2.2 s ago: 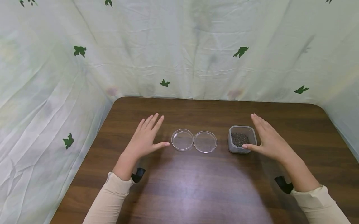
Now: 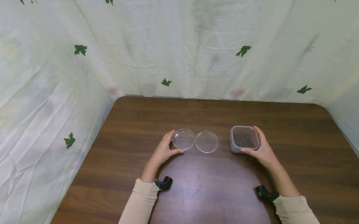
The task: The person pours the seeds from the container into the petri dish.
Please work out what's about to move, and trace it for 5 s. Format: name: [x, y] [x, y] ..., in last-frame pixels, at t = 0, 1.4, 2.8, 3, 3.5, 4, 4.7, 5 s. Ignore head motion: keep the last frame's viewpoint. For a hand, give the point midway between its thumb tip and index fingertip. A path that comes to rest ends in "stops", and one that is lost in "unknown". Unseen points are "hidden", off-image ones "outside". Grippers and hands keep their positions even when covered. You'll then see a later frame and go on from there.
square plastic seed container: [245, 139] [243, 136] [220, 126] [217, 126] [209, 126] [205, 127] [201, 127] [200, 127]
right hand: [243, 137] [242, 134] [217, 124] [213, 123] [204, 125] [198, 126] [193, 128] [192, 128]

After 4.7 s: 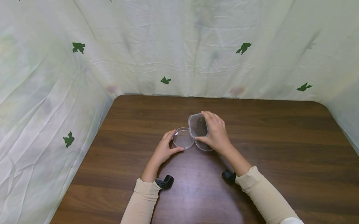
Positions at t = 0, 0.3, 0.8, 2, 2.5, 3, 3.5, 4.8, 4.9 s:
right hand: [193, 126] [192, 126] [191, 128] [186, 129] stops

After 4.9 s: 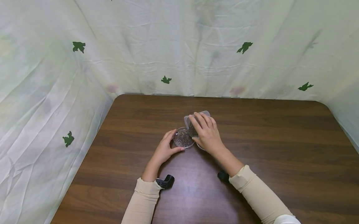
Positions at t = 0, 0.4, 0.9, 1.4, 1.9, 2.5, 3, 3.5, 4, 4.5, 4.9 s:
square plastic seed container: [197, 124] [198, 124] [200, 123] [202, 123] [209, 123] [217, 123] [226, 125] [233, 127] [241, 129] [243, 131] [244, 132]
right hand: [186, 128] [187, 127] [190, 125] [197, 123] [205, 122] [214, 122] [223, 124] [232, 126] [239, 128] stops

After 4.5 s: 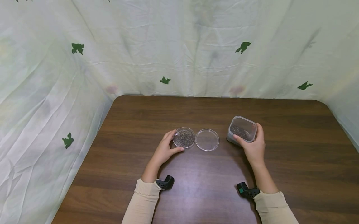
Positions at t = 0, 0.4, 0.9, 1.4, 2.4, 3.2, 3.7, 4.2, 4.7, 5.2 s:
right hand: [240, 129] [240, 130] [243, 129] [246, 128] [229, 134] [210, 140] [207, 141] stops

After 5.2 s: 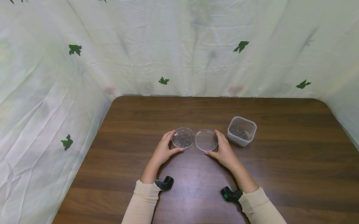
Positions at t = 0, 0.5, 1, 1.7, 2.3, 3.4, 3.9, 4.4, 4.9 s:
clear petri dish lid: [206, 140] [206, 139] [205, 140] [202, 138] [200, 137] [195, 135] [194, 135] [192, 135] [188, 134]
right hand: [205, 141] [205, 140] [203, 139] [199, 136] [195, 135] [189, 134] [188, 134] [186, 134] [184, 135]

